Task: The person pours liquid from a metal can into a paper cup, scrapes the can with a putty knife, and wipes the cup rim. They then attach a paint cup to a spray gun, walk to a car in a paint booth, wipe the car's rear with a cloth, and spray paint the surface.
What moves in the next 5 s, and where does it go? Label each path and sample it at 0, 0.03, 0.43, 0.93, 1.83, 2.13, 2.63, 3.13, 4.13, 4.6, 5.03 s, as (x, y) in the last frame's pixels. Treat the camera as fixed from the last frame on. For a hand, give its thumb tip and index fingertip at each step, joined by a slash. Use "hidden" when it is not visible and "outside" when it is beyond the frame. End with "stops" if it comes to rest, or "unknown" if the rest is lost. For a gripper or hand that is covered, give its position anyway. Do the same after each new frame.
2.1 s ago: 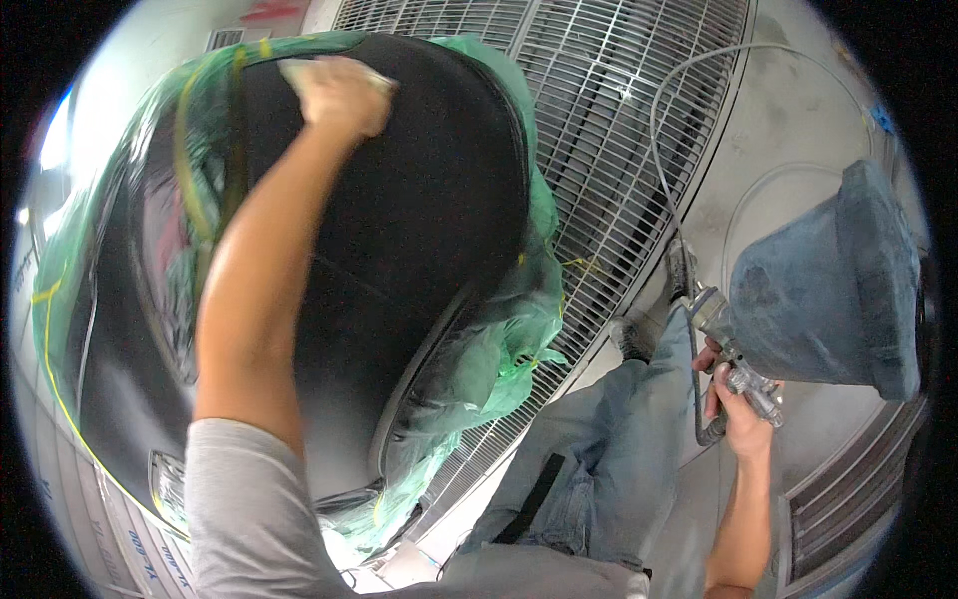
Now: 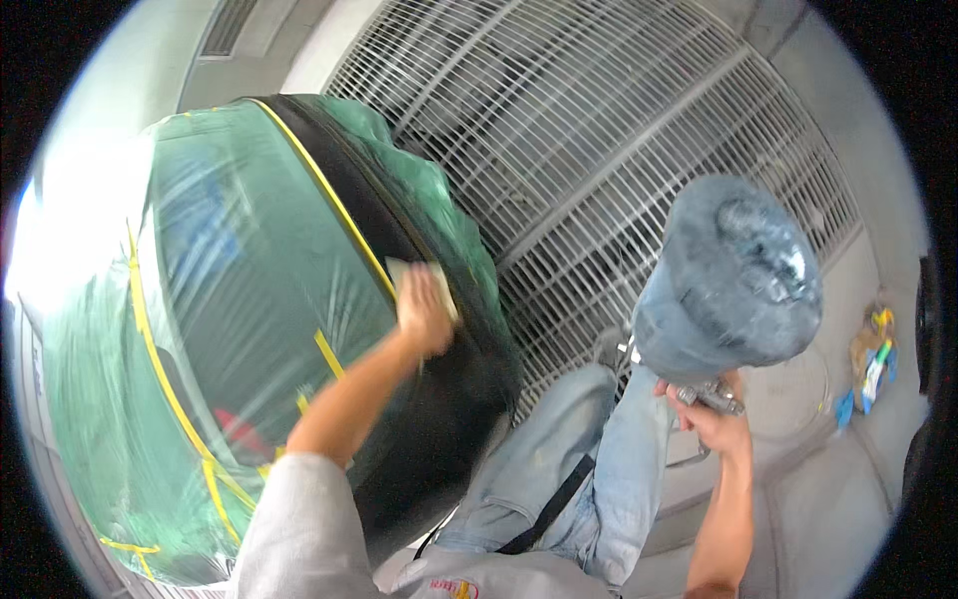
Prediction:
pale yellow wiping cloth: (422, 289) (431, 308) (386, 248) (310, 124) (260, 132) (246, 151) (231, 171) (212, 155) (223, 123) (241, 121) (219, 127)
spray gun with gray paint cup: (704, 326) (701, 308) (582, 98) outside (272, 14) (246, 57) (213, 92) (197, 102) (233, 90) (240, 87) (242, 97)
gray air hose: (692, 458) (695, 445) hidden hidden outside hidden hidden hidden (258, 69) (268, 64) (276, 68)
left hand: (450, 320)/(432, 278) (452, 339)/(440, 298) (418, 264)/(394, 230) (336, 124)/(316, 117) (276, 117)/(266, 129) (267, 127)/(261, 138) (242, 153)/(238, 164) (219, 139)/(216, 149) (230, 121)/(216, 125) (244, 116)/(232, 123) (224, 124)/(208, 133)
right hand: (665, 397)/(669, 386) (665, 378)/(669, 369) (593, 146)/(602, 146) outside (272, 10)/(279, 9) (246, 45)/(249, 48) (213, 81)/(215, 82) (200, 90)/(201, 92) (245, 78)/(250, 86) (253, 75)/(258, 83) (256, 85)/(261, 91)

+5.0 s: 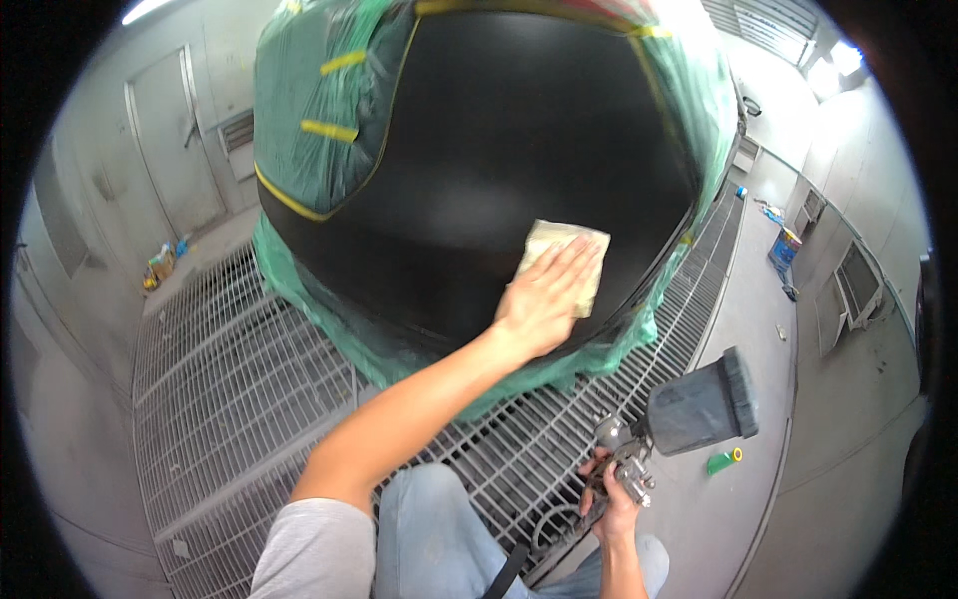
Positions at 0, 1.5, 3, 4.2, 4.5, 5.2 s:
pale yellow wiping cloth: (564, 267) (583, 540) (483, 558) (548, 517) (550, 518) outside
spray gun with gray paint cup: (659, 428) (539, 453) (747, 392) (573, 459) (574, 460) (611, 456)
gray air hose: (551, 520) (601, 513) (609, 585) outside outside (558, 591)
left hand: (568, 287)/(584, 234) (590, 523)/(578, 522) (509, 560)/(491, 546) (579, 538)/(583, 533) (583, 539)/(585, 536) (527, 590)/(507, 579)
right hand: (611, 467)/(600, 455) (534, 498)/(539, 507) (751, 432)/(713, 436) (549, 512)/(553, 513) (554, 514)/(557, 515) (589, 500)/(586, 507)

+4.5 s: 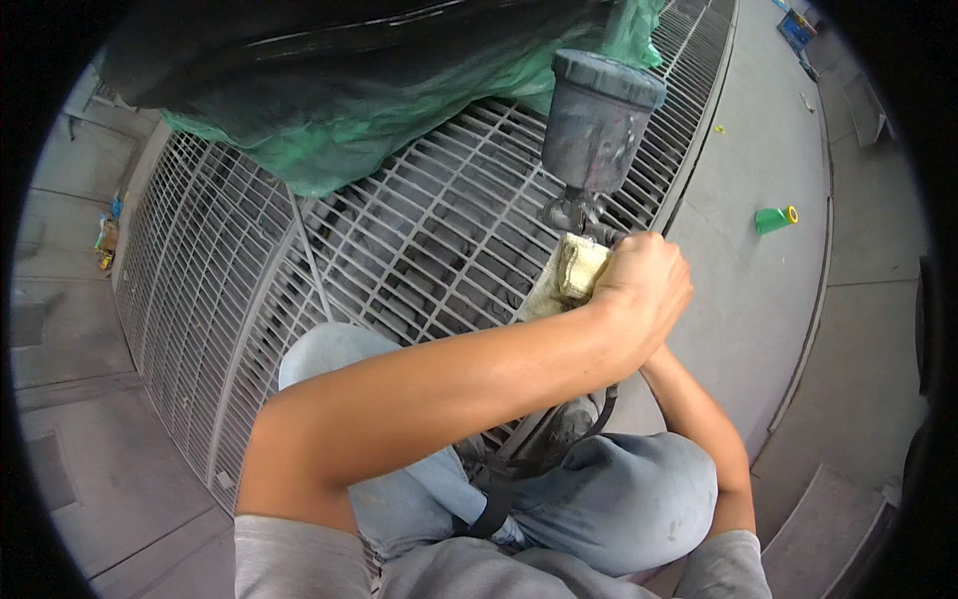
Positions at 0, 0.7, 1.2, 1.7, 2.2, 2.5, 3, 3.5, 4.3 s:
pale yellow wiping cloth: (570, 276) (498, 422) (478, 462) (470, 453) (467, 435) (471, 433) (486, 440) (490, 435) (482, 423)
spray gun with gray paint cup: (587, 180) (643, 169) (715, 81) (748, 44) (615, 3) outside (766, 24) outside hidden
gray air hose: (596, 425) (603, 396) (592, 405) (588, 383) (582, 398) (585, 400) (609, 389) (617, 392) (657, 368)
left hand: (629, 306)/(631, 301) (561, 396)/(532, 380) (520, 469)/(520, 450) (511, 440)/(491, 432) (492, 443)/(489, 439) (502, 447)/(500, 437) (532, 442)/(512, 427) (526, 441)/(513, 426) (545, 415)/(528, 401)
right hand: (575, 269)/(581, 271) (624, 241)/(622, 254) (691, 140)/(660, 136) (706, 87)/(697, 90) (584, 109)/(574, 97) (582, 94)/(569, 80) (729, 69)/(718, 69) (735, 47)/(721, 49) (771, 14)/(761, 20)

